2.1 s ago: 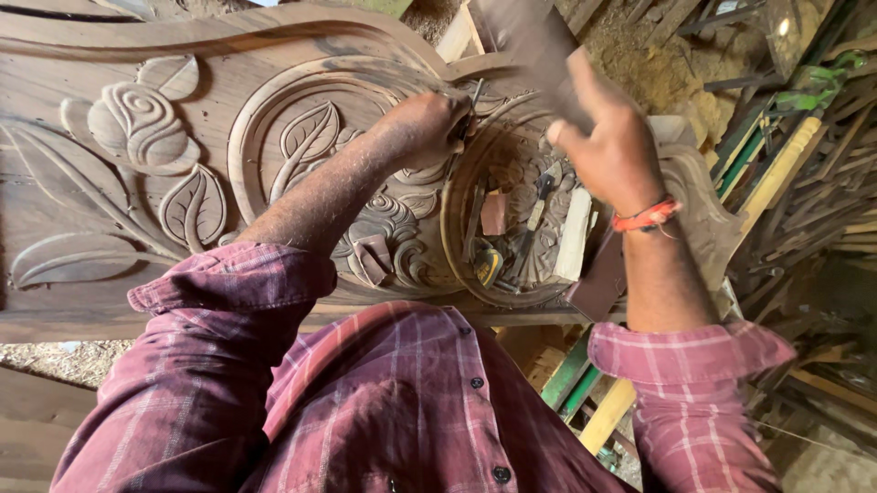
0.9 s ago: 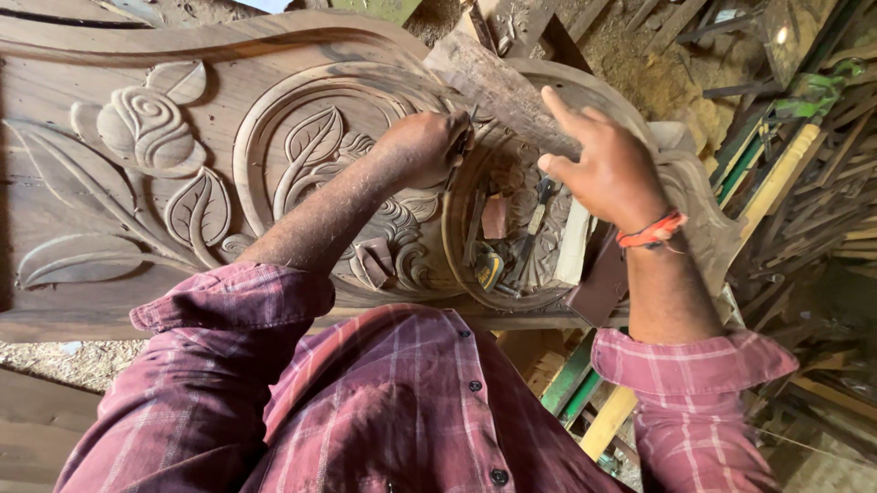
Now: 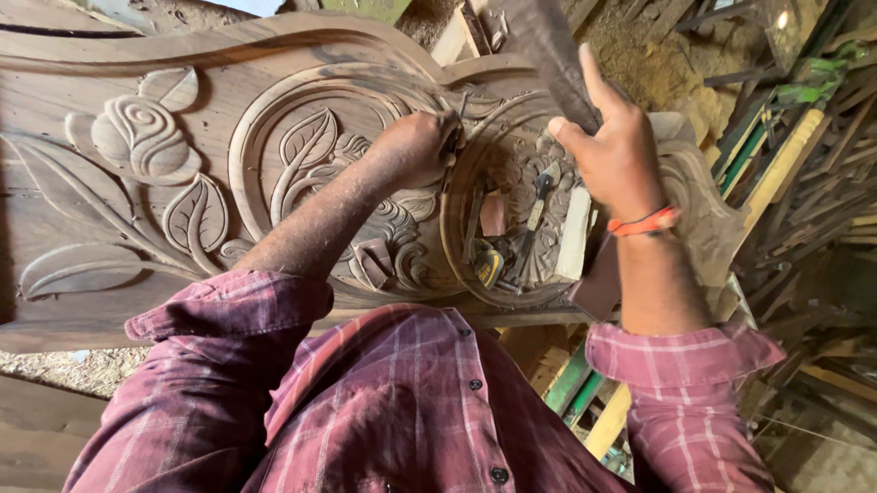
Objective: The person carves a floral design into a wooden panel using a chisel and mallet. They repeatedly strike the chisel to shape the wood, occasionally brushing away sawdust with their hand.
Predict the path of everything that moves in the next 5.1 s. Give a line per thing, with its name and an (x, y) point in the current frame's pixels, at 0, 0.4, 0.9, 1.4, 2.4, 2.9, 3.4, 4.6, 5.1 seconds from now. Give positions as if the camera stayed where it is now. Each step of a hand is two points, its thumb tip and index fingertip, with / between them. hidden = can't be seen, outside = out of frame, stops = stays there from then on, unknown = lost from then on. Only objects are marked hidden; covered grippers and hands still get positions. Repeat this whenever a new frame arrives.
flat wooden mallet: (554, 58) (544, 59) (487, 98) (508, 64) (488, 100) (525, 64) (481, 106) (497, 94) (578, 248)
thin metal chisel: (455, 134) (455, 135) (452, 144) (454, 142) (451, 152) (450, 151) (447, 156) (439, 176) (401, 230)
left hand: (450, 153)/(448, 135) (448, 154)/(447, 141) (447, 156)/(445, 140) (446, 161)/(444, 137) (445, 165)/(443, 138) (446, 165)/(441, 142) (442, 164)/(437, 140) (439, 188)/(429, 167) (420, 232)/(416, 214)
right hand: (549, 136)/(574, 54) (544, 136)/(563, 49) (543, 161)/(542, 85) (545, 149)/(555, 69) (538, 165)/(540, 89) (538, 147)/(550, 61) (534, 160)/(533, 84) (534, 175)/(536, 102) (548, 286)/(566, 256)

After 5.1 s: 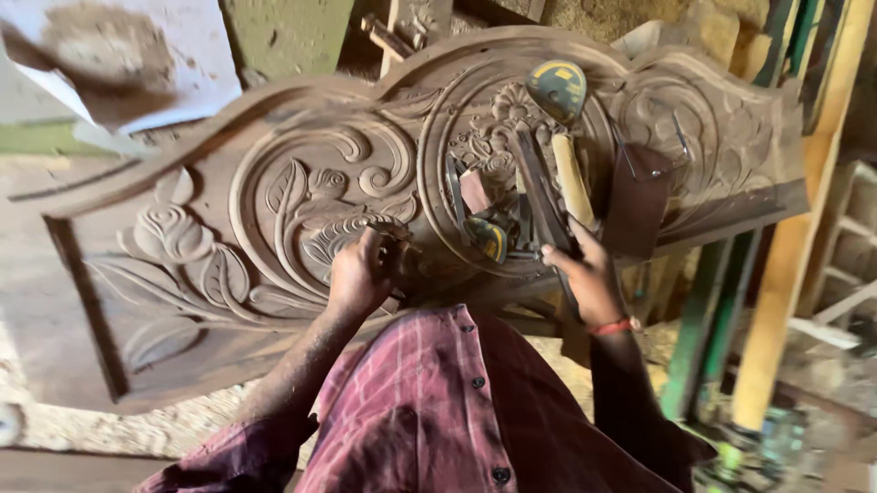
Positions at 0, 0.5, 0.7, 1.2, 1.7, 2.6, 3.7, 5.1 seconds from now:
flat wooden mallet: (544, 203) (565, 217) (567, 208) (588, 200) (551, 234) stops
thin metal chisel: (384, 253) (359, 255) (363, 270) (369, 338) (382, 407) (283, 266) (228, 280) (297, 241)
pale yellow folded cloth: (571, 178) (571, 178) (571, 178) (571, 178) (571, 178) (571, 178) (571, 178) (555, 166)
small pink sandpaper piece: (476, 190) (476, 190) (476, 190) (476, 190) (476, 190) (476, 190) (494, 181) (493, 188)
left hand: (400, 248)/(392, 235) (373, 265)/(366, 243) (377, 285)/(371, 265) (371, 334)/(365, 313) (390, 404)/(383, 389) (298, 278)/(298, 260) (269, 299)/(270, 283) (287, 261)/(280, 248)
right hand: (545, 248)/(558, 211) (551, 261)/(586, 230) (557, 252)/(594, 222) (572, 246)/(613, 216) (570, 261)/(612, 227) (548, 250)/(584, 224) (482, 191)/(492, 164) (570, 190)/(578, 175)

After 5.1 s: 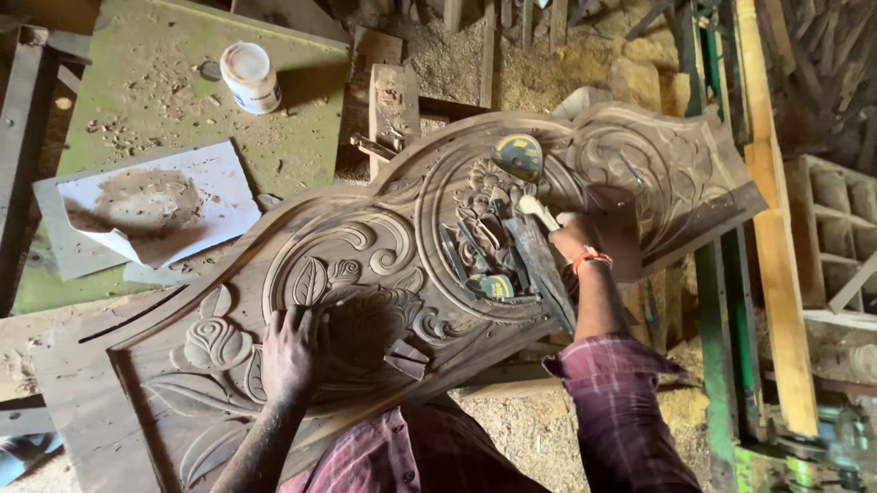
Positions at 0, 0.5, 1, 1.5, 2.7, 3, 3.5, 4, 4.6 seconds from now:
thin metal chisel: (326, 307) (331, 312) (329, 313) (326, 311) (311, 309) (310, 310) (306, 311) (304, 310) (346, 207)
pale yellow folded cloth: (539, 212) (431, 188) (431, 190) (421, 229) (385, 225) (410, 283) (475, 326) (490, 319) (549, 213)
left hand: (320, 325)/(313, 316) (315, 338)/(316, 314) (315, 338)/(314, 316) (314, 335)/(311, 312) (304, 321)/(298, 316) (303, 322)/(299, 316) (301, 322)/(297, 320) (303, 319)/(296, 320) (357, 226)/(353, 221)
right hand: (556, 230)/(561, 217) (427, 195)/(428, 183) (429, 203)/(438, 207) (428, 234)/(436, 238) (398, 222)/(406, 227) (421, 284)/(427, 281) (473, 325)/(470, 319) (502, 326)/(503, 326) (520, 303)/(555, 279)

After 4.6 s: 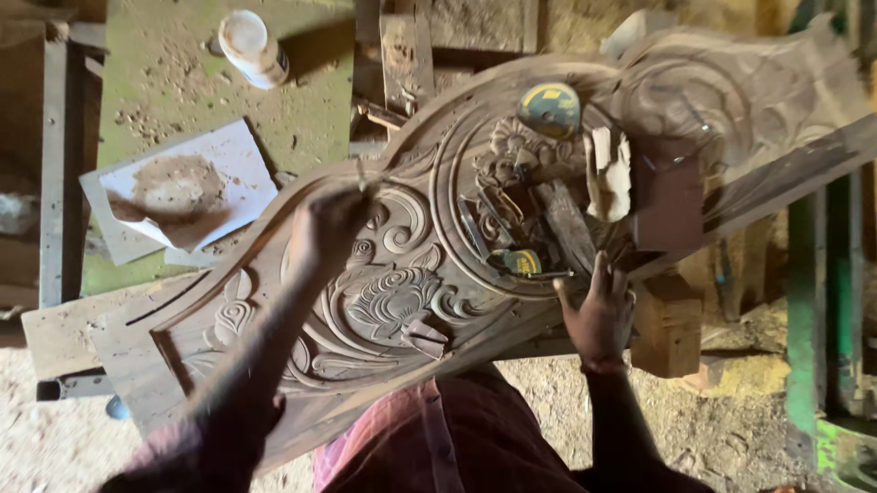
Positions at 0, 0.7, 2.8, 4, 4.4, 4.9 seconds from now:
flat wooden mallet: (573, 230) (583, 199) (520, 173) (539, 177) (552, 179) (512, 184)
thin metal chisel: (362, 185) (457, 151) hidden (463, 174) stops
left hand: (374, 205)/(372, 199) (437, 156)/(454, 139) unknown
right hand: (565, 278)/(608, 251) (568, 268)/(584, 263) (514, 203)/(547, 175) (521, 213)/(534, 198) (526, 219)/(540, 204) (503, 230)/(511, 217)

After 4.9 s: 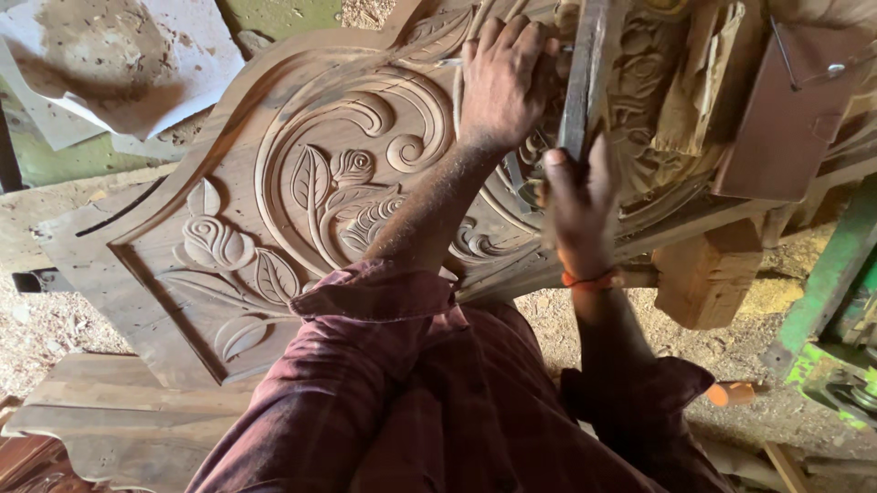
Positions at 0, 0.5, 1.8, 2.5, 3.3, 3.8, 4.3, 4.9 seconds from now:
flat wooden mallet: (586, 82) (643, 90) (591, 114) (592, 119) (654, 150) (566, 128) (621, 161) (579, 139)
thin metal chisel: (504, 56) (501, 52) (501, 59) (495, 61) (488, 63) (483, 67) (484, 68) (477, 65)
left hand: (555, 41)/(542, 37) (560, 50)/(545, 31) (556, 61)/(547, 38) (552, 71)/(550, 53) (548, 82)/(548, 64) (541, 92)/(548, 78) (536, 95)/(537, 81) (526, 95)/(524, 94)
right hand: (557, 151)/(569, 129) (580, 150)/(613, 115) (538, 180)/(591, 144) (539, 185)/(600, 153) (549, 191)/(614, 174) (504, 195)/(569, 162) (526, 197)/(584, 184) (494, 200)/(569, 175)

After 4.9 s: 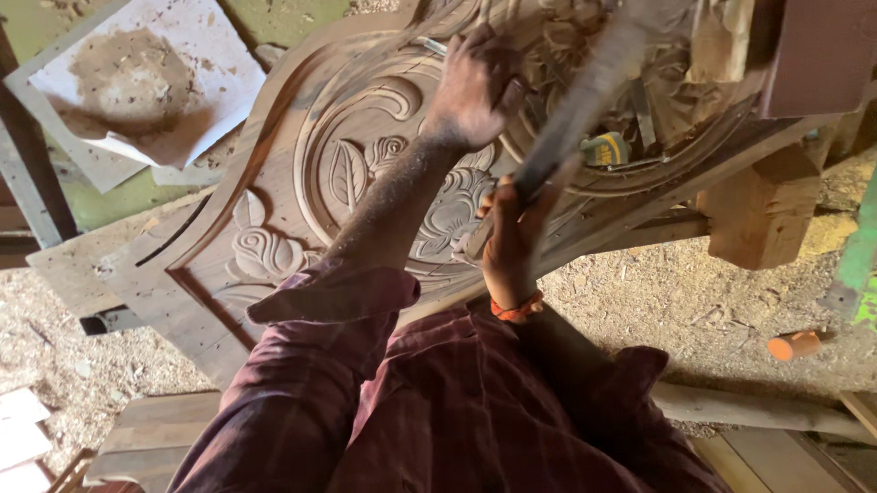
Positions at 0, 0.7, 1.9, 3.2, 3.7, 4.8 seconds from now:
flat wooden mallet: (575, 116) (581, 132) (647, 204) (693, 131) (696, 134) outside
thin metal chisel: (463, 59) (458, 64) (226, 245) (497, 334) (454, 175) (505, 19)
left hand: (516, 81)/(514, 80) (507, 96)/(500, 93) (224, 253)/(258, 243) (509, 341)/(482, 301) (455, 166)/(441, 149) (512, 30)/(508, 1)
right hand: (497, 191)/(571, 155) (487, 191)/(566, 163) (593, 282)/(661, 227) (678, 217)/(716, 148) (681, 220)/(686, 197) (583, 31)/outside

